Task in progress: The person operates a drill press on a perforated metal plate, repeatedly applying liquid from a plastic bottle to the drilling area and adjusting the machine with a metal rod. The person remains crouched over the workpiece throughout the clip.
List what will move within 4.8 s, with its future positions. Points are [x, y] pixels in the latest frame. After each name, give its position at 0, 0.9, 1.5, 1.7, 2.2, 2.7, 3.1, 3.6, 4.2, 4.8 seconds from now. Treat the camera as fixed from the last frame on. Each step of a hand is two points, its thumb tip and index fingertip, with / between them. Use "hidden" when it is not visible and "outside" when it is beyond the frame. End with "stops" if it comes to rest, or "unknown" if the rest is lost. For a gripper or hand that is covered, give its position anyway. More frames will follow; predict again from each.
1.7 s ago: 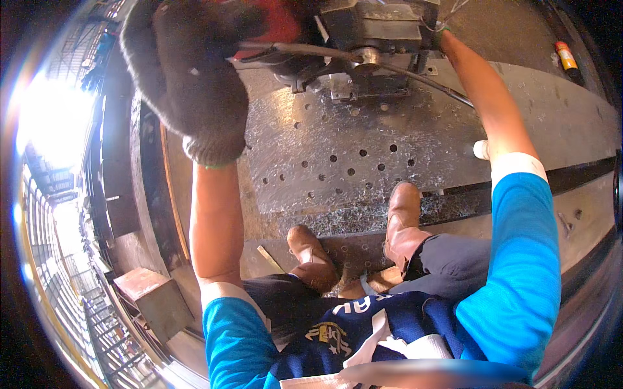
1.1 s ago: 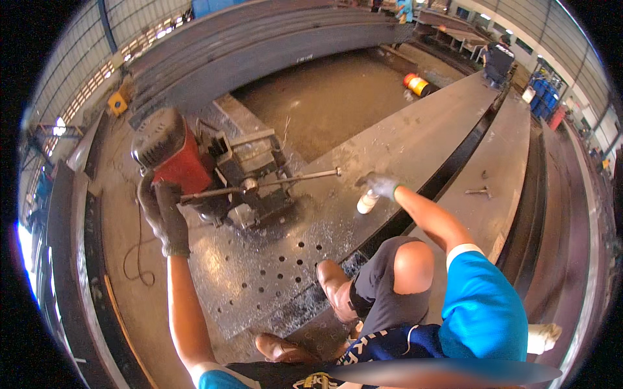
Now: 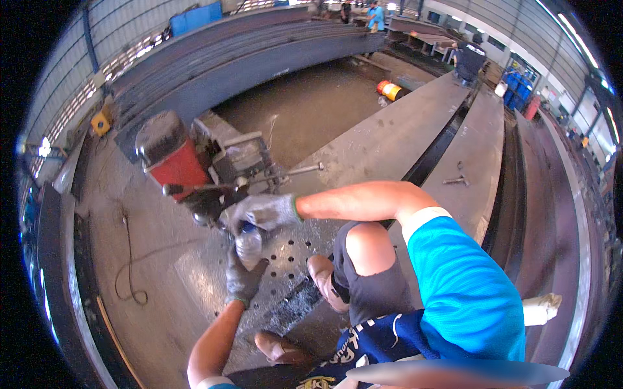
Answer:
plastic bottle with blue cap: [249, 245] [253, 278] [253, 279] [248, 276] [242, 279] [241, 279] [239, 277] [235, 282] [229, 279] [222, 281]
metal drill feed lever: [239, 184] hidden hidden hidden hidden hidden hidden hidden [286, 157] [248, 179]
left hand: [268, 263]/[239, 242] [253, 275]/[247, 277] [250, 275]/[246, 279] [247, 274]/[244, 278] [242, 277]/[238, 279] [241, 276]/[234, 278] [238, 275]/[230, 276] [237, 281]/[227, 282] [229, 277]/[214, 274] [227, 281]/[213, 273]
right hand: [245, 227]/[234, 224] [173, 219]/[143, 221] [158, 211]/[143, 220] [160, 213]/[145, 220] [169, 220]/[150, 226] [165, 216]/[147, 222] [168, 217]/[150, 216] [169, 213]/[152, 218] [178, 237]/[160, 236] [162, 241]/[156, 239]

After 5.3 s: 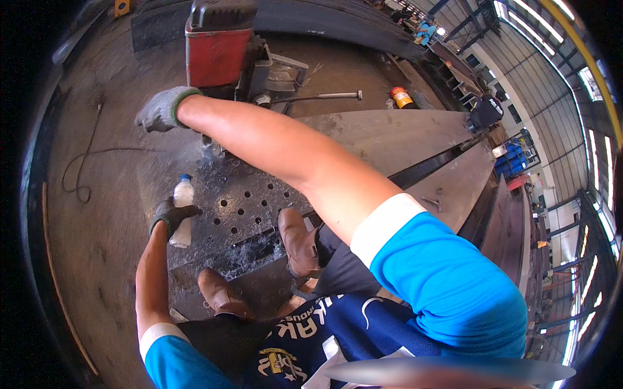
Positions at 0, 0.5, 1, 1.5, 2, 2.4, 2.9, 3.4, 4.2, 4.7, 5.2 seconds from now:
metal drill feed lever: [270, 101] [344, 96] [348, 94] [347, 95] hidden hidden hidden hidden [272, 101] stops
left hand: [195, 212]/[182, 200] [195, 212]/[179, 201] [192, 214]/[178, 205] [192, 209]/[178, 198] [190, 213]/[176, 203] [191, 212]/[177, 203] [191, 207]/[177, 196] [189, 212]/[176, 203] [189, 209]/[172, 193] stops
right hand: [151, 125]/[144, 125] [156, 112]/[141, 116] [158, 112]/[143, 114] [153, 114]/[141, 117] [155, 115]/[145, 115] [152, 118]/[144, 118] [158, 117]/[145, 118] [167, 115]/[150, 111] [145, 132]/[137, 129] stops

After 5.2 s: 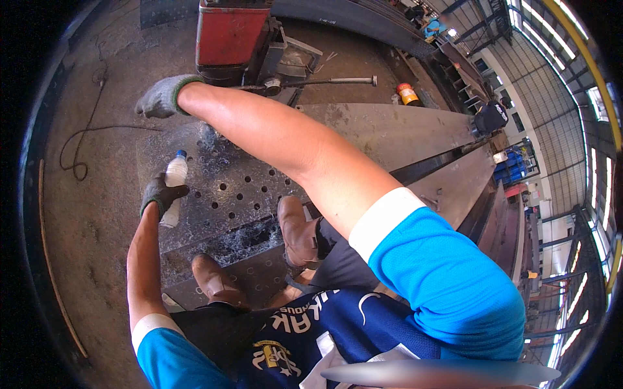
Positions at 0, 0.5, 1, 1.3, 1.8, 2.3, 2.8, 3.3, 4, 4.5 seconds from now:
metal drill feed lever: [277, 86] [337, 80] [345, 80] [281, 84] [289, 82] [260, 85] [224, 90] [221, 89] [220, 90] [205, 101]
right hand: [145, 111]/[141, 109] [155, 110]/[145, 110] [166, 102]/[158, 101] [146, 111]/[142, 108] [150, 107]/[140, 110] [173, 79]/[156, 91] [167, 94]/[144, 105] [171, 94]/[146, 105] [163, 98]/[147, 105] [157, 112]/[146, 113]

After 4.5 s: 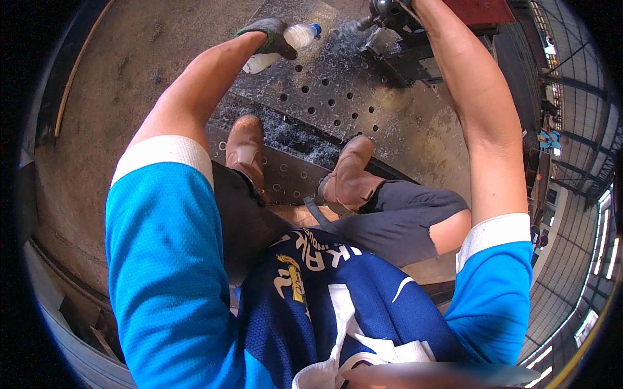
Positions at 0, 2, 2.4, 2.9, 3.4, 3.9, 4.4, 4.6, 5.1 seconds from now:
metal drill feed lever: [407, 12] [401, 12] [515, 119] [516, 119] [513, 113] stops

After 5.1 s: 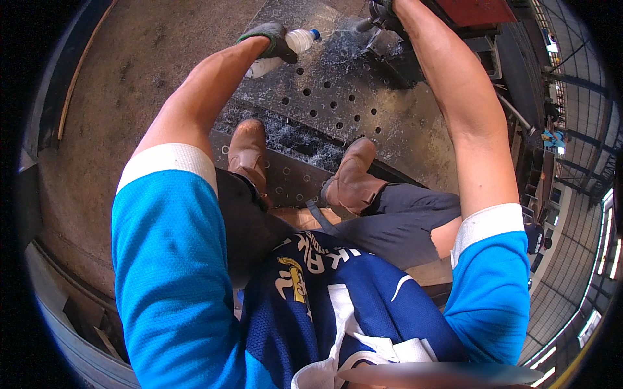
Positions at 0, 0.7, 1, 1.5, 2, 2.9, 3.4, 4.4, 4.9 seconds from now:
metal drill feed lever: [513, 111] [512, 109] [510, 106] [508, 104] [507, 102] [506, 101] [505, 98] [501, 94] [498, 91]

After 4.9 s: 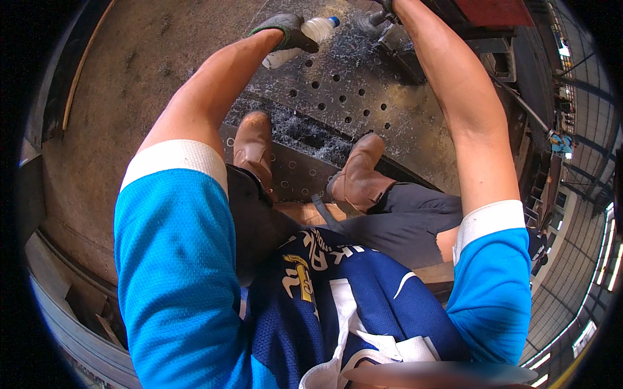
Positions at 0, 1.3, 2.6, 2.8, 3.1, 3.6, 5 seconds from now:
plastic bottle with blue cap: [300, 42] [298, 46] [319, 44] [365, 69] [364, 113] [352, 115] [352, 115]
metal drill feed lever: [514, 96] [511, 91] [512, 93] [509, 91] [510, 88] hidden [380, 1]
thin flat metal rod: hidden hidden hidden hidden hidden [194, 132] [348, 18]
left hand: [310, 50]/[301, 26] [307, 52]/[299, 34] [331, 56]/[323, 29] [356, 94]/[354, 59] [355, 129]/[366, 100] [221, 84]/[218, 57] [338, 30]/[326, 35]
right hand: outside outside outside outside outside outside [412, 130]/[406, 117]

